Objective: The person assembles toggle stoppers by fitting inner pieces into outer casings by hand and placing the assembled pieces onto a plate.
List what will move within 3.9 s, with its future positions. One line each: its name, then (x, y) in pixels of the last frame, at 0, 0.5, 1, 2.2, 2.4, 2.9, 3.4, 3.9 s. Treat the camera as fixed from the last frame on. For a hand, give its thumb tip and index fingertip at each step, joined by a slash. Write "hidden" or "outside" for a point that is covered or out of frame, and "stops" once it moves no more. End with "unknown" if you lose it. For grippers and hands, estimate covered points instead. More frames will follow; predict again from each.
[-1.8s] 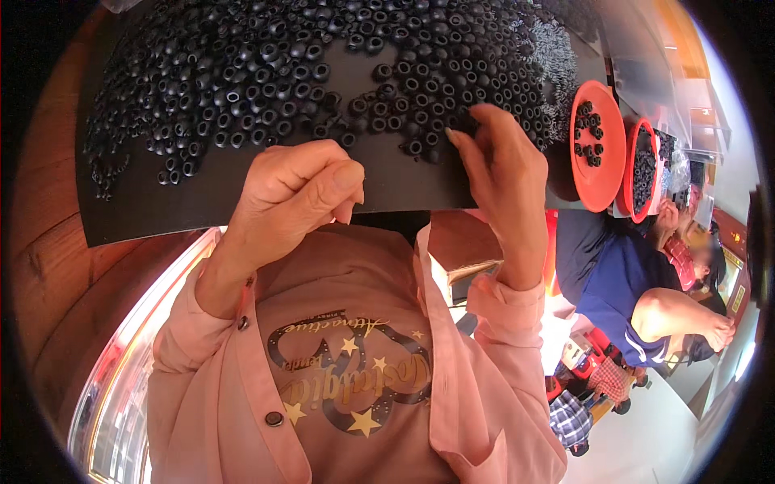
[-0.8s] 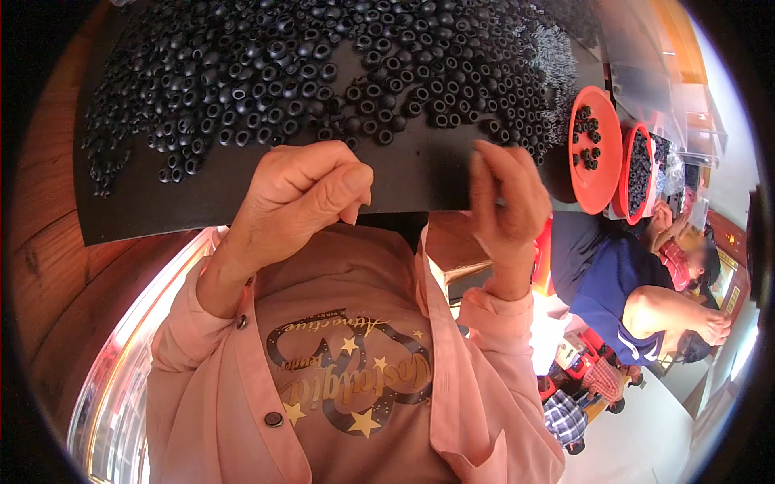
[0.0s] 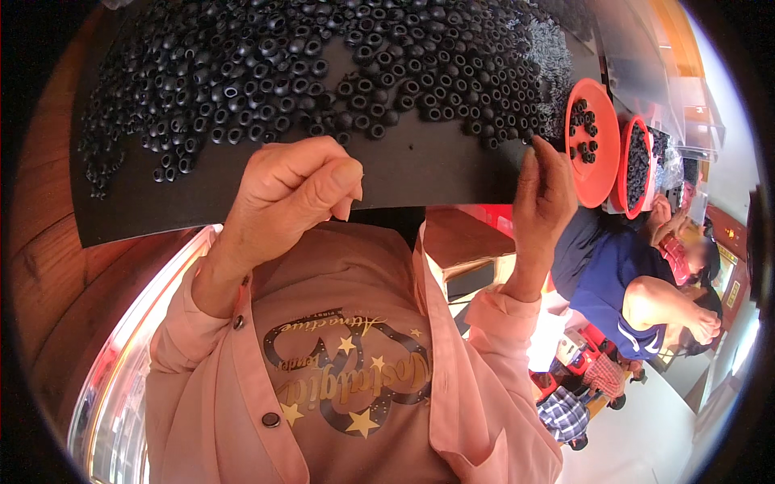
small black inner piece: hidden hidden (473, 160) hidden hidden (379, 182) (380, 183) (377, 173)
left hand: (353, 166)/(348, 196) (355, 169)/(351, 195) (352, 170)/(349, 197) (369, 176)/(363, 178) (370, 175)/(364, 178) (364, 177)/(361, 180) (365, 179)/(359, 182) (361, 167)/(359, 177)
right hand: (530, 154)/(536, 141) (495, 142)/(503, 131) (486, 171)/(500, 157) (376, 178)/(375, 150) (378, 179)/(375, 150) (383, 192)/(383, 164) (382, 199)/(386, 176) (378, 185)/(380, 167)

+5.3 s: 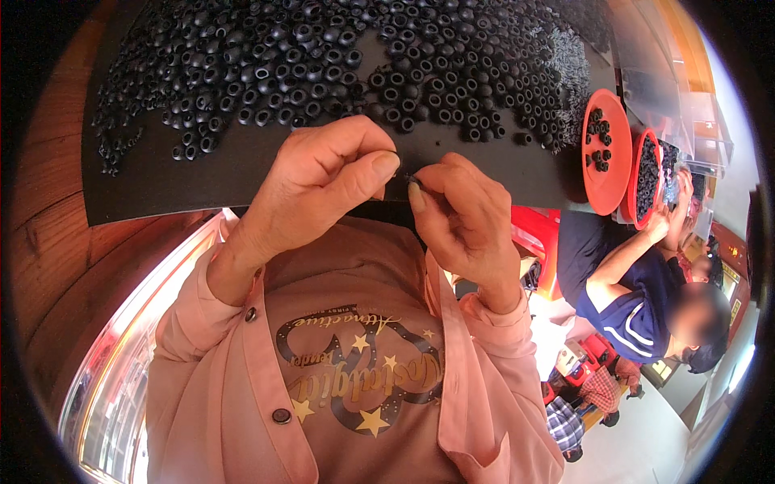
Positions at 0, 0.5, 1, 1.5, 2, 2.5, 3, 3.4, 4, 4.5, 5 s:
small black inner piece: (412, 179) (409, 186) (422, 182) (415, 182) (408, 178) (406, 170) (400, 174) (397, 172) (403, 166) (401, 172) (419, 175)
right hand: (416, 193)/(422, 185) (413, 201)/(417, 193) (423, 194)/(430, 184) (419, 194)/(425, 186) (413, 190)/(418, 181) (407, 184)/(415, 174) (406, 185)/(410, 181) (399, 186)/(406, 177) (406, 183)/(415, 176) (403, 188)/(411, 180) (417, 188)/(425, 181)

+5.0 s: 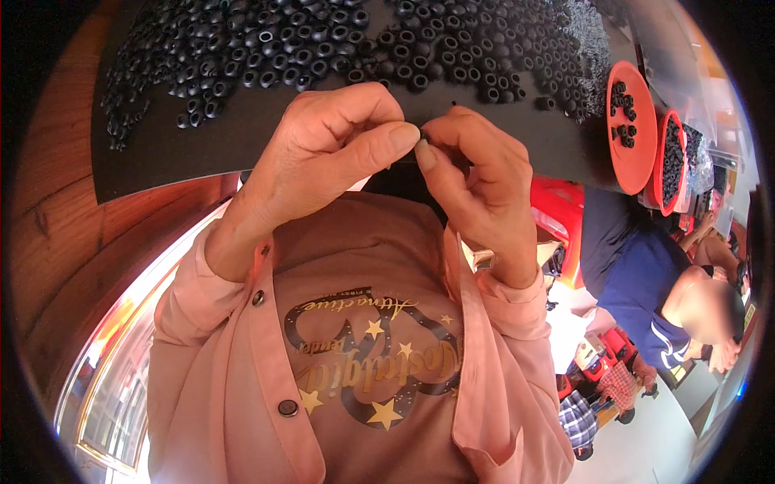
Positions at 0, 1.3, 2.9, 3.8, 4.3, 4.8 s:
black rounded outer casing: hidden hidden hidden (365, 93) (371, 105) (380, 104)
small black inner piece: (423, 137) (387, 123) (397, 108) (388, 94) (383, 99) (392, 99)
left hand: (406, 133)/(391, 147) (370, 101)/(379, 121) (368, 97)/(376, 115) (344, 80)/(369, 100) (354, 88)/(371, 107) (363, 90)/(376, 108)
right hand: (421, 151)/(429, 143) (413, 137)/(421, 130) (406, 127)/(403, 112) (389, 109)/(389, 87) (383, 114)/(386, 97) (397, 113)/(397, 96)

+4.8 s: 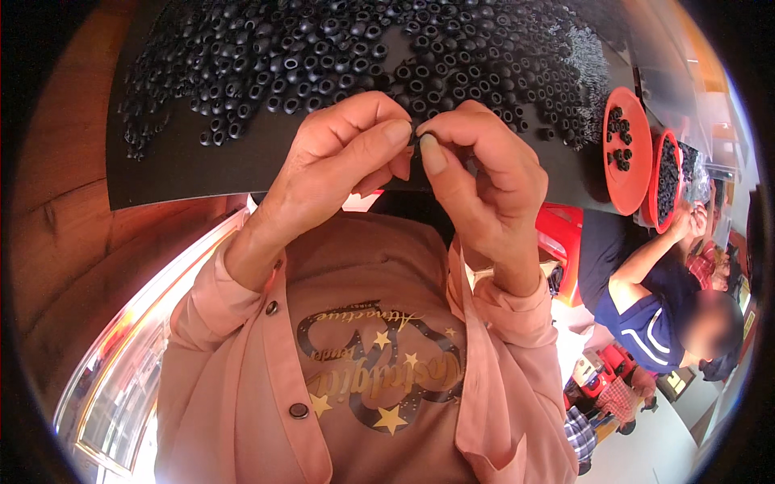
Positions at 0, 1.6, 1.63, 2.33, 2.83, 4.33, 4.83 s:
black rounded outer casing: (411, 137) (398, 138) (399, 138) (411, 146) (430, 138) (402, 144) (391, 142)
small black inner piece: (425, 134) (411, 142) (412, 142) (420, 151) (440, 144) hidden hidden
left hand: (397, 124)/(406, 140) (380, 121)/(398, 137) (382, 123)/(400, 137) (398, 132)/(411, 146) (414, 122)/(429, 137) (391, 127)/(406, 142) (381, 128)/(395, 143)
right hand: (428, 147)/(430, 133) (413, 149)/(419, 127) (415, 149)/(421, 129) (420, 162)/(430, 138) (441, 155)/(450, 137) (554, 111)/(557, 103) (553, 55)/(545, 36)

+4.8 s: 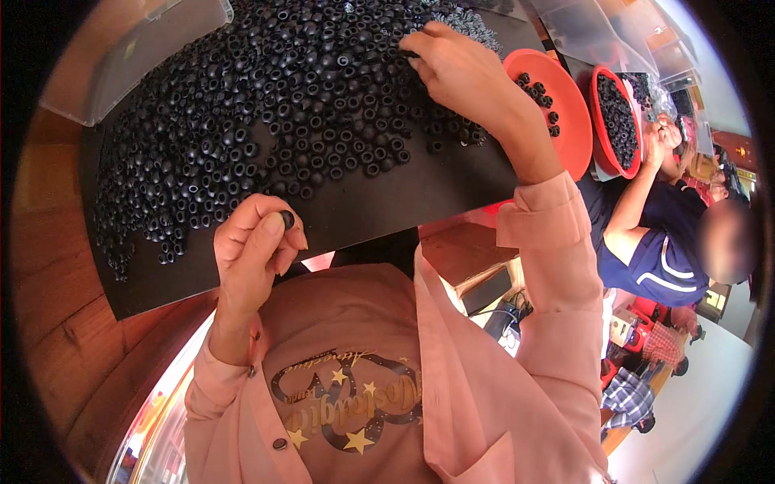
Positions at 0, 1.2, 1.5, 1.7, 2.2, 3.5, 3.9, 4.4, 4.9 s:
black rounded outer casing: (286, 220) (276, 220) (286, 211) (294, 204) (310, 202) (297, 204) (291, 200) (290, 197) (285, 195)
left hand: (272, 213)/(290, 219) (261, 209)/(281, 216) (273, 200)/(290, 207) (278, 196)/(295, 206) (296, 196)/(309, 210) (277, 198)/(302, 203) (266, 192)/(297, 196) (263, 189)/(298, 189) (269, 189)/(300, 187)
right hand: (429, 56)/(414, 40) (431, 133)/(426, 112) (445, 78)/(436, 64) (438, 73)/(428, 63) (454, 49)/(448, 42) (410, 86)/(389, 76) (292, 195)/(295, 178) (295, 195)/(291, 187) (322, 239)/(282, 184)

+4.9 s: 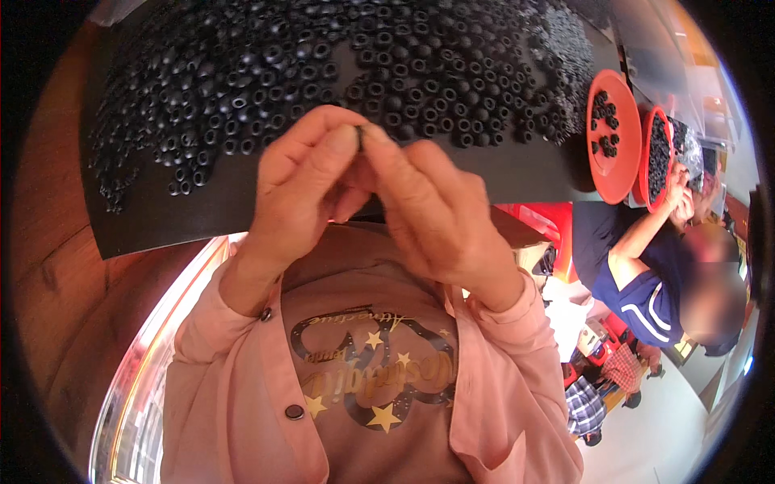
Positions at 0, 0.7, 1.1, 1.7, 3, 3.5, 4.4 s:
black rounded outer casing: (360, 138) (371, 157) (373, 160) (362, 144) (374, 195) (376, 197) hidden
small black inner piece: hidden hidden (506, 115) (396, 145) (389, 203) (387, 207) hidden
left hand: (343, 126)/(377, 133) (354, 146)/(375, 156) (358, 150)/(376, 159) (340, 127)/(367, 143) (357, 177)/(374, 198) (366, 172)/(373, 198) (390, 214)/(373, 253)
right hand: (388, 198)/(373, 126) (509, 129)/(514, 123) (504, 120)/(514, 121) (407, 155)/(403, 136) (391, 214)/(399, 193) (386, 220)/(400, 199) (380, 264)/(396, 228)

